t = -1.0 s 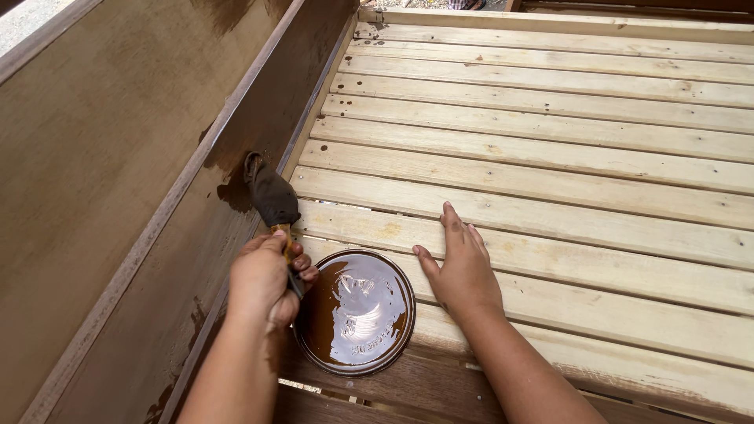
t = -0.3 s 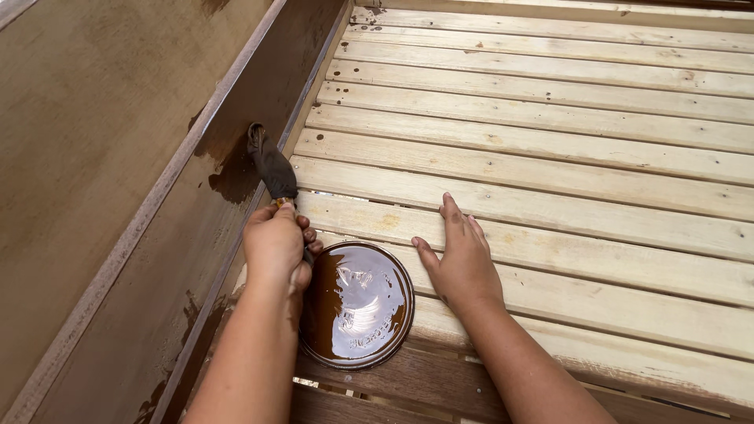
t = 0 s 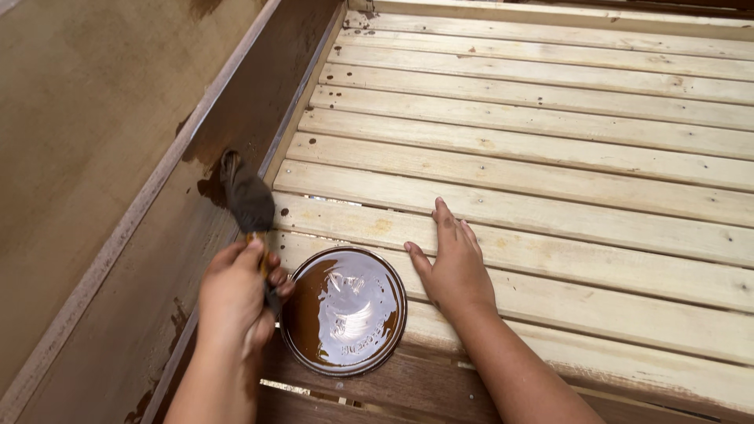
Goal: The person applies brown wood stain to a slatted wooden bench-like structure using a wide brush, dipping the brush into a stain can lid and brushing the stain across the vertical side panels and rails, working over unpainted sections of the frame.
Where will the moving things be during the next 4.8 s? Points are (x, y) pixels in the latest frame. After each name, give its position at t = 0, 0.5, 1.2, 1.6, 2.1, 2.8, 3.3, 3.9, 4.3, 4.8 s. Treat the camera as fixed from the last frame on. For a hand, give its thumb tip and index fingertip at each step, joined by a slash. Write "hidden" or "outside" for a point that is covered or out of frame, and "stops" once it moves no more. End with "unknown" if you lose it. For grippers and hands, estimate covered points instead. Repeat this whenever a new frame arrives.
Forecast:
cloth-wrapped wide brush with yellow handle: (253, 214) (271, 181) (263, 207) (245, 238) (268, 200) (234, 255) (249, 210) (252, 205) (270, 236) (233, 267)
left hand: (262, 231)/(268, 235) (274, 205)/(277, 212) (271, 225)/(275, 229) (242, 269)/(249, 268) (268, 220)/(274, 224) (227, 299)/(238, 300) (248, 244)/(247, 241) (257, 239)/(251, 236) (262, 289)/(262, 279) (228, 324)/(224, 325)

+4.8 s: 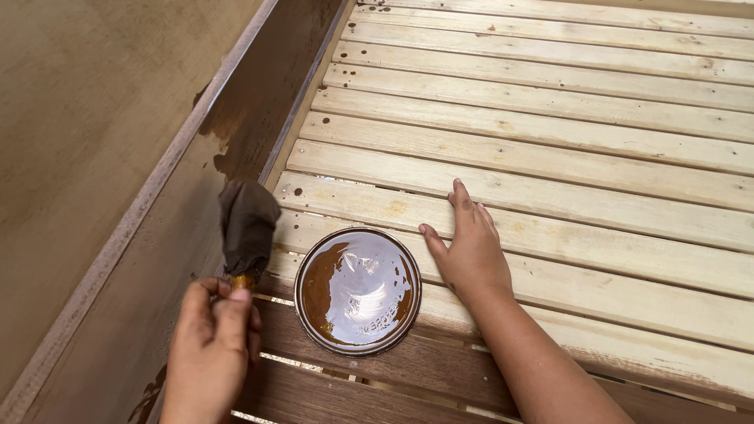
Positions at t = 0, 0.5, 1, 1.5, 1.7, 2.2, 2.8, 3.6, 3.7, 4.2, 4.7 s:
cloth-wrapped wide brush with yellow handle: (246, 244) (251, 204) (257, 185) (275, 153) (252, 196) (282, 295) (294, 315) (360, 293) (362, 310) (330, 317) (213, 249)
round metal stain can lid: (357, 291) (357, 291) (357, 291) (357, 291) (357, 291) (361, 284) (341, 322) (342, 322) (341, 326) stops
left hand: (242, 300)/(237, 301) (264, 229)/(252, 234) (270, 221)/(256, 227) (281, 189)/(266, 196) (261, 235)/(251, 237) (265, 365)/(245, 323) (276, 376)/(270, 333) (341, 340)/(348, 306) (328, 361)/(342, 324) (294, 370)/(303, 362) (214, 301)/(230, 302)
right hand: (418, 227)/(458, 181) (416, 228)/(458, 182) (416, 229)/(456, 181) (418, 229)/(458, 181) (417, 227)/(457, 179) (412, 246)/(418, 207) (388, 364)/(434, 256) (381, 354)/(435, 248) (382, 355)/(436, 248) (425, 315)/(436, 243) (406, 246)/(411, 202)

